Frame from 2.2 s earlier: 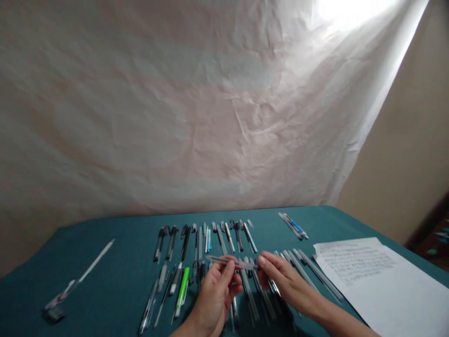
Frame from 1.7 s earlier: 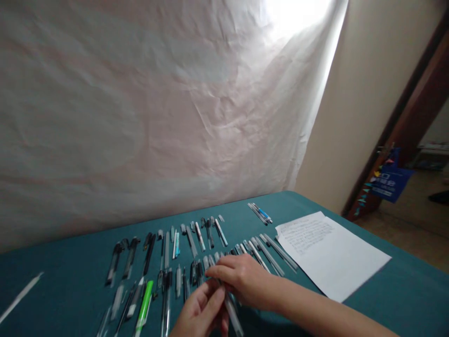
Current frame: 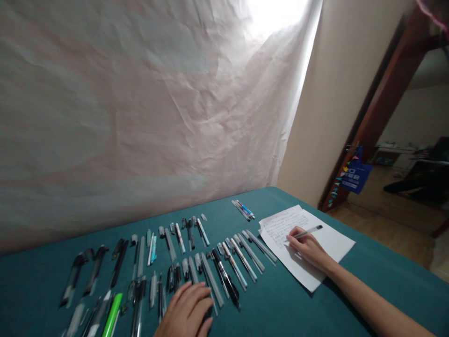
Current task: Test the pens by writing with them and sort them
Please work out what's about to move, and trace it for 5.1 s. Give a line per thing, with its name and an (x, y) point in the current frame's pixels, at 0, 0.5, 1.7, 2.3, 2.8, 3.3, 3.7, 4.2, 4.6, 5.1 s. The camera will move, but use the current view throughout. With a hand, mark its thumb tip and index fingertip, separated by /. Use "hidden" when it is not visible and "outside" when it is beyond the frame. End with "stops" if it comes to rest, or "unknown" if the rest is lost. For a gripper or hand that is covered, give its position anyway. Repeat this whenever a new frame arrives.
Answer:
translucent pen with black end: (304, 233) (304, 233) (305, 234) (308, 232) (229, 227) (205, 226) (180, 296) (191, 314) (189, 308) (185, 312)
clear pen cap: (204, 217) (204, 217) (204, 217) (204, 217) (204, 217) (205, 218) (180, 266) (170, 270) (175, 272) (179, 279)
left hand: (207, 321)/(217, 304) (209, 320)/(220, 302) (209, 318)/(216, 302) (207, 320)/(214, 304) (199, 319)/(207, 309) unknown
right hand: (290, 238)/(292, 243) (291, 237)/(295, 244) (291, 238)/(295, 245) (293, 235)/(296, 242) (219, 225)/(217, 222) (201, 227)/(197, 220) (176, 286)/(166, 277) (182, 305)/(169, 290) (183, 297)/(179, 301) (180, 303)/(175, 309)

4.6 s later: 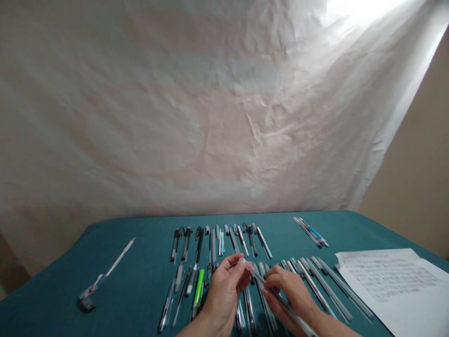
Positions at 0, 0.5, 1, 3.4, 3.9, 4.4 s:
translucent pen with black end: (282, 302) (278, 303) (281, 305) (322, 231) stops
clear pen cap: (246, 265) (251, 273) (254, 276) hidden hidden hidden
pale blue-grey pen: (265, 242) (265, 242) (265, 242) (269, 235) (273, 229) (262, 239)
left hand: (244, 260)/(243, 256) (249, 267)/(246, 264) (247, 263)/(243, 260) unknown
right hand: (266, 291)/(265, 292) (264, 295)/(263, 297) (266, 293)/(268, 302) (273, 241)/(271, 235) (274, 232)/(276, 236) (261, 241)/(266, 244)

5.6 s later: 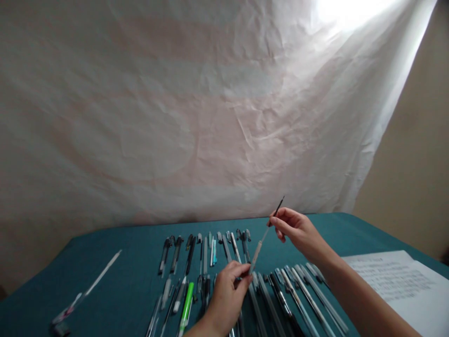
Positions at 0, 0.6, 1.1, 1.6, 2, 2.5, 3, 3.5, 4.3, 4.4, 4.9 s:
pale blue-grey pen: (254, 262) (250, 260) (244, 254) (244, 256) (245, 258) (250, 262) stops
thin black ink refill: (274, 217) (256, 233) hidden hidden hidden hidden hidden hidden hidden hidden hidden
small clear pen tip cone: hidden hidden hidden hidden (262, 245) (262, 228) (257, 234) (255, 239) stops
left hand: (253, 276)/(261, 270) (251, 274)/(258, 266) (244, 268)/(250, 259) (245, 270)/(251, 263) (246, 272)/(252, 264) (249, 276)/(257, 268) stops
right hand: (272, 219)/(271, 222) (261, 233)/(260, 237) (250, 236)/(249, 239) (268, 250)/(263, 253) (270, 249)/(262, 249) (266, 231)/(264, 223) (259, 237)/(258, 230) (258, 242)/(255, 235) (257, 249)/(251, 239) (258, 245)/(248, 238) (259, 241)/(249, 240)

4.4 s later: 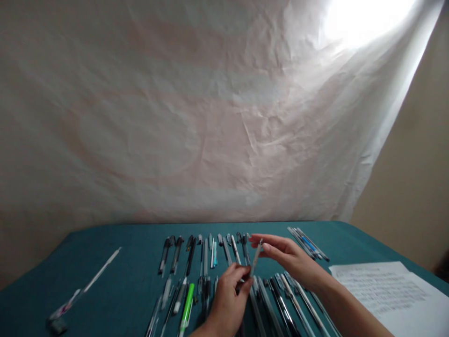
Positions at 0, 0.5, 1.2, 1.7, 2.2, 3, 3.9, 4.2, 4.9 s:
pale blue-grey pen: (254, 264) (254, 264) (258, 267) (258, 267) (257, 267) (259, 268) (384, 276) (421, 298) (440, 309)
left hand: (253, 280)/(260, 273) (253, 278)/(261, 272) (256, 283)/(264, 280) (257, 284)/(265, 285) (258, 283)/(266, 284) (259, 283)/(265, 282) outside/(293, 318) (287, 336)/(294, 318) (283, 332)/(292, 318)
right hand: (264, 248)/(254, 240) (266, 244)/(255, 242) (266, 242)/(260, 246) (267, 243)/(257, 244) (267, 243)/(257, 244) (265, 242)/(263, 244) (368, 278)/(365, 286) (396, 293)/(393, 305) (403, 302)/(410, 317)

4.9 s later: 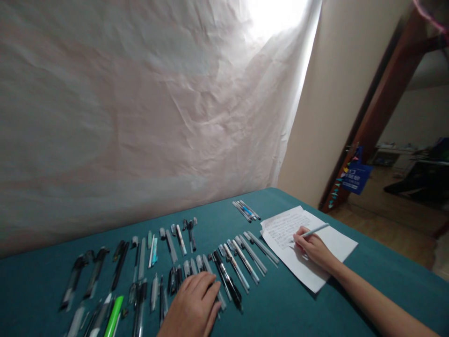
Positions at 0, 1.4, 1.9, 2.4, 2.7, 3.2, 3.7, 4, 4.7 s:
pale blue-grey pen: (311, 232) (309, 234) (310, 234) (304, 231) (230, 237) (186, 228) (157, 299) (161, 307) (167, 311)
clear pen cap: hidden hidden hidden hidden hidden (193, 218) (176, 259) (173, 258) (179, 268)
left hand: (214, 303)/(223, 286) (214, 302)/(223, 285) (214, 302)/(223, 285) (206, 290)/(212, 275) (193, 281)/(201, 274) (188, 282)/(195, 274) (184, 266)/(179, 254) (173, 257)/(172, 250) (174, 260)/(174, 256)
right hand: (295, 236)/(299, 243) (295, 238)/(298, 244) (296, 238)/(299, 245) (288, 232)/(286, 237) (224, 234)/(223, 232) (195, 229)/(191, 223) (185, 275)/(176, 276) (185, 288)/(176, 262) (190, 286)/(179, 284)

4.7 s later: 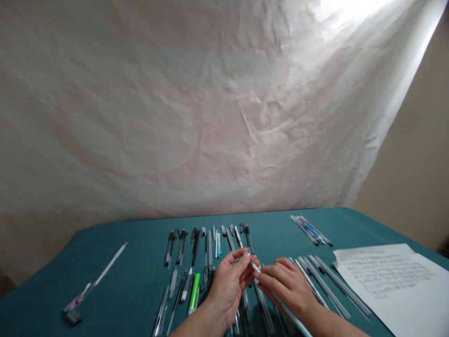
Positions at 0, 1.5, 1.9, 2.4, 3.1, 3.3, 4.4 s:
pale blue-grey pen: (282, 301) (307, 218) (331, 236) (321, 230) (317, 228) stops
clear pen with black grip: (250, 241) (250, 241) (250, 241) (250, 241) (250, 236) (256, 235) (262, 256)
left hand: (249, 255)/(246, 251) (255, 267)/(257, 258) (257, 274)/(264, 269) (255, 276)/(264, 272) (251, 277)/(262, 273) (251, 277)/(262, 273) (265, 274)/(265, 267)
right hand: (263, 285)/(256, 279) (307, 226)/(308, 232) (324, 231)/(328, 238) (317, 227)/(317, 231) (251, 237)/(252, 227) (258, 239)/(257, 231) (270, 220)/(271, 221)

